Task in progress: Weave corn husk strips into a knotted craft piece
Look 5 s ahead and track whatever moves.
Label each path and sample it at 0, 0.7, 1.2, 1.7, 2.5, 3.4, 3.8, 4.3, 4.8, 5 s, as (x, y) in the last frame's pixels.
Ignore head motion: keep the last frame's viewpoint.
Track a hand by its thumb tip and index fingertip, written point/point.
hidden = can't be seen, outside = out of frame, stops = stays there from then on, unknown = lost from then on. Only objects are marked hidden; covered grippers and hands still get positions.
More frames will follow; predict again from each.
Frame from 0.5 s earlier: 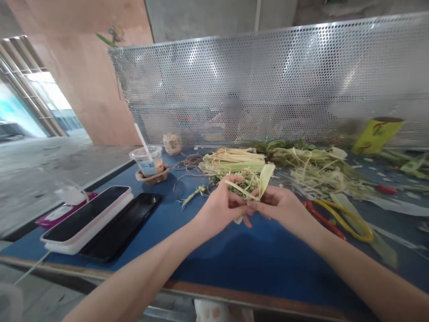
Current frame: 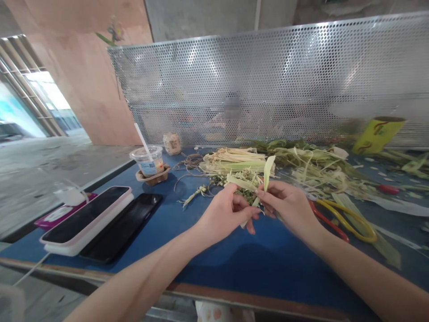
knotted pale green corn husk strips: (259, 197) (261, 194) (254, 196) (247, 195) (254, 203) (257, 212) (258, 213) (253, 209) (251, 208) (257, 197)
left hand: (260, 210)/(251, 200) (265, 214)/(263, 196) (261, 208)/(259, 192) (258, 200)/(252, 199) (264, 198)/(257, 209) (262, 204)/(255, 222) (254, 195)/(264, 210) (246, 194)/(241, 175) (244, 188)/(247, 175) (257, 209)/(255, 188)
right hand: (257, 191)/(258, 194) (257, 194)/(259, 195) (259, 203)/(259, 181) (259, 205)/(265, 209) (260, 193)/(259, 196) (264, 191)/(266, 197) (263, 190)/(256, 196) (247, 212)/(246, 215) (247, 212)/(247, 214) (253, 199)/(255, 199)

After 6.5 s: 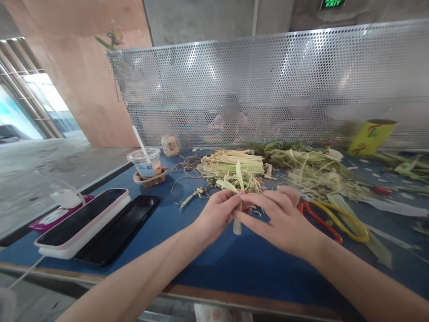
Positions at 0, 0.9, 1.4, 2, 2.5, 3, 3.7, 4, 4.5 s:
knotted pale green corn husk strips: (241, 194) (246, 193) (244, 198) (248, 205) (250, 207) (243, 205) (256, 216) (257, 224) (260, 220)
left hand: (249, 193)/(248, 199) (248, 198)/(243, 190) (249, 203)/(242, 196) (254, 209)/(249, 204) (258, 215)/(257, 215) (256, 209)/(257, 210) (271, 232)/(272, 239) (263, 225)/(264, 232) (259, 218)/(266, 218)
right hand: (254, 214)/(239, 214) (251, 198)/(251, 198) (255, 198)/(262, 192) (254, 207)/(254, 211) (252, 204)/(251, 189) (261, 208)/(245, 209) (253, 209)/(245, 206) (267, 212)/(252, 224) (266, 217)/(262, 221)

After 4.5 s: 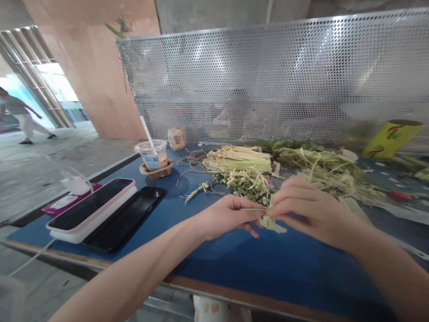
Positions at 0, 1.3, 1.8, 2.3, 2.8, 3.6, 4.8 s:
knotted pale green corn husk strips: (269, 218) (264, 204) (260, 195) (268, 192) (261, 194) (255, 194) (260, 202)
left hand: (270, 216)/(276, 217) (267, 217)/(270, 208) (266, 214)/(259, 186) (270, 217)/(255, 182) (267, 208)/(257, 205) (259, 192)/(253, 196) (253, 186)/(261, 184)
right hand: (277, 215)/(272, 219) (274, 210)/(268, 217) (259, 210)/(255, 185) (268, 194)/(270, 196) (263, 198)/(255, 192) (265, 204)/(261, 172) (277, 198)/(253, 199)

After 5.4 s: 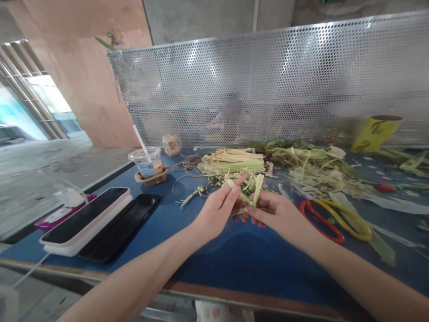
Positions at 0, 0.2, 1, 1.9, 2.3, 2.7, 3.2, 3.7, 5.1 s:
knotted pale green corn husk strips: (249, 202) (256, 196) (254, 200) (245, 202) (246, 203) (247, 199) (254, 201) (251, 201) (255, 203)
left hand: (241, 189)/(246, 177) (255, 205)/(255, 190) (260, 211)/(256, 201) (257, 206)/(254, 207) (252, 202)/(253, 207) (251, 196)/(245, 179) (257, 208)/(246, 186) (257, 209)/(255, 190) (264, 207)/(260, 212)
right hand: (245, 208)/(246, 211) (250, 199)/(250, 197) (258, 195)/(260, 193) (256, 211)/(258, 223) (264, 209)/(272, 219) (255, 211)/(245, 197) (250, 205)/(250, 203) (248, 202)/(254, 210) (258, 192)/(264, 199)

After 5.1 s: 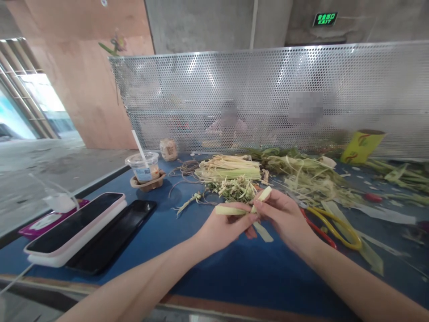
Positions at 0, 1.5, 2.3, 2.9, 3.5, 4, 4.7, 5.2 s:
knotted pale green corn husk strips: (253, 211) (247, 213) (251, 206) (251, 200) (251, 202) (250, 205) (241, 202) (241, 198)
left hand: (262, 216)/(258, 220) (254, 216)/(240, 189) (251, 213)/(257, 217) (252, 214)/(254, 199) (250, 216)/(254, 213) (256, 212)/(252, 205) (246, 204)/(242, 200) (246, 204)/(242, 196)
right hand: (256, 201)/(261, 207) (252, 226)/(240, 206) (248, 213)/(250, 208) (250, 199)/(253, 201) (258, 200)/(255, 194) (251, 205)/(254, 194) (241, 222)/(238, 215) (250, 212)/(241, 215)

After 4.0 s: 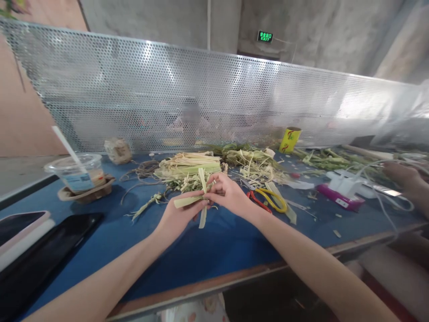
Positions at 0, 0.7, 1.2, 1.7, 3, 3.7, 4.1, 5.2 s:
knotted pale green corn husk strips: (204, 197) (197, 195) (196, 192) (195, 192) (165, 176) (140, 169) (145, 172) (152, 174)
left hand: (209, 201)/(208, 196) (200, 196)/(198, 193) (200, 196)/(198, 190) (199, 195)/(197, 189) (172, 177)/(169, 172) (151, 169)/(145, 166) (156, 171)/(150, 170) (162, 174)/(157, 173)
right hand: (205, 197)/(208, 186) (197, 213)/(195, 208) (204, 203)/(197, 206) (204, 198)/(200, 198) (223, 188)/(220, 187) (218, 187)/(218, 185) (219, 179)/(218, 181) (214, 197)/(213, 197)

